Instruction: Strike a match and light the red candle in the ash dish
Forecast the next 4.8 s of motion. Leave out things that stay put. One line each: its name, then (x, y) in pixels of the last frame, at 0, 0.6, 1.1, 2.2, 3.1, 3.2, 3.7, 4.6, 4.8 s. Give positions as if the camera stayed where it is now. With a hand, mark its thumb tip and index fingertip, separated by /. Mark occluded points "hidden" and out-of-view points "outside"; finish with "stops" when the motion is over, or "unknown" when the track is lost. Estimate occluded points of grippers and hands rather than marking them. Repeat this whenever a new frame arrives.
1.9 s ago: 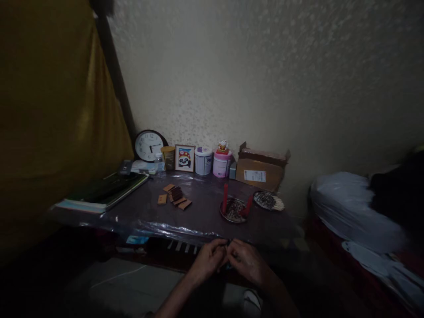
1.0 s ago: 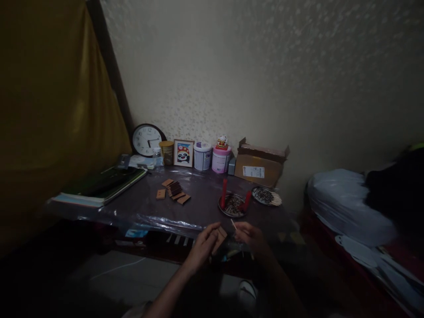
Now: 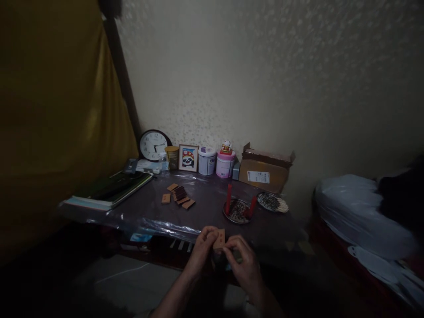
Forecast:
small brown matchbox: (219, 239) (222, 237) (223, 237) (223, 237) (221, 232) (220, 232) (216, 246) (217, 256) (217, 255)
wooden matchstick: (223, 247) (230, 239) (230, 238) (234, 233) (239, 226) (241, 228) (239, 237) (224, 250) (224, 249)
left hand: (218, 231)/(216, 231) (217, 230)/(217, 231) (217, 230)/(216, 230) (226, 241)/(225, 231) (219, 232)/(221, 227) (217, 232)/(219, 228) (211, 247)/(217, 242) (214, 258)/(216, 250) (213, 258)/(217, 251)
right hand: (226, 247)/(226, 251) (230, 241)/(232, 245) (229, 241)/(232, 244) (232, 238)/(234, 241) (238, 230)/(239, 223) (239, 230)/(240, 225) (244, 234)/(244, 233) (233, 260)/(226, 254) (234, 260)/(227, 255)

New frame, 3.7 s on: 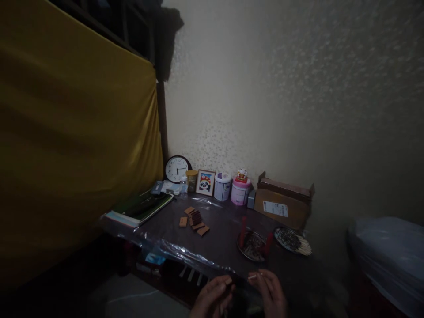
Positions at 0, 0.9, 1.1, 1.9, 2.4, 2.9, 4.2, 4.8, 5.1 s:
small brown matchbox: (229, 284) (229, 295) (229, 294) (229, 293) (228, 290) (233, 289) (203, 291) stops
wooden matchstick: (252, 277) (237, 289) (237, 289) (246, 284) (254, 277) (244, 281) (266, 263) (264, 258) (263, 257)
left hand: (224, 284)/(229, 279) (226, 297)/(228, 289) (225, 296)/(229, 289) (228, 295)/(230, 292) (226, 290)/(227, 288) (231, 290)/(230, 286) (196, 292)/(199, 283) stops
right hand: (258, 275)/(258, 274) (245, 303)/(238, 295) (246, 303)/(239, 296) (256, 303)/(250, 296) (261, 284)/(257, 282) (254, 296)/(249, 293) (274, 266)/(271, 268) (272, 261)/(269, 261) (271, 260)/(268, 260)

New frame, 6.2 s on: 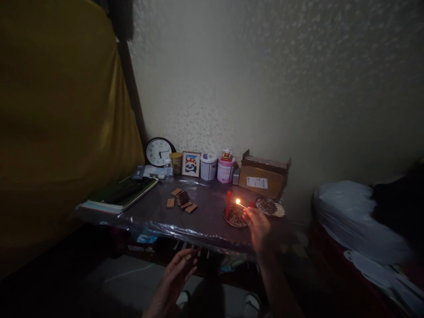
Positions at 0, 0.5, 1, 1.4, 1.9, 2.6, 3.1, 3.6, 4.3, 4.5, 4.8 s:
wooden matchstick: (242, 206) (236, 195) (233, 191) (234, 191) (235, 192) (233, 192) (234, 191) (243, 186) (292, 199) (289, 199) (320, 199)
right hand: (248, 210)/(248, 210) (241, 197)/(240, 199) (239, 193)/(237, 195) (239, 193)/(238, 195) (240, 193)/(238, 194) (238, 194)/(237, 195) (240, 194)/(238, 195) (253, 187)/(250, 192) (310, 195)/(307, 202) (311, 199)/(304, 207) (309, 202)/(304, 209)

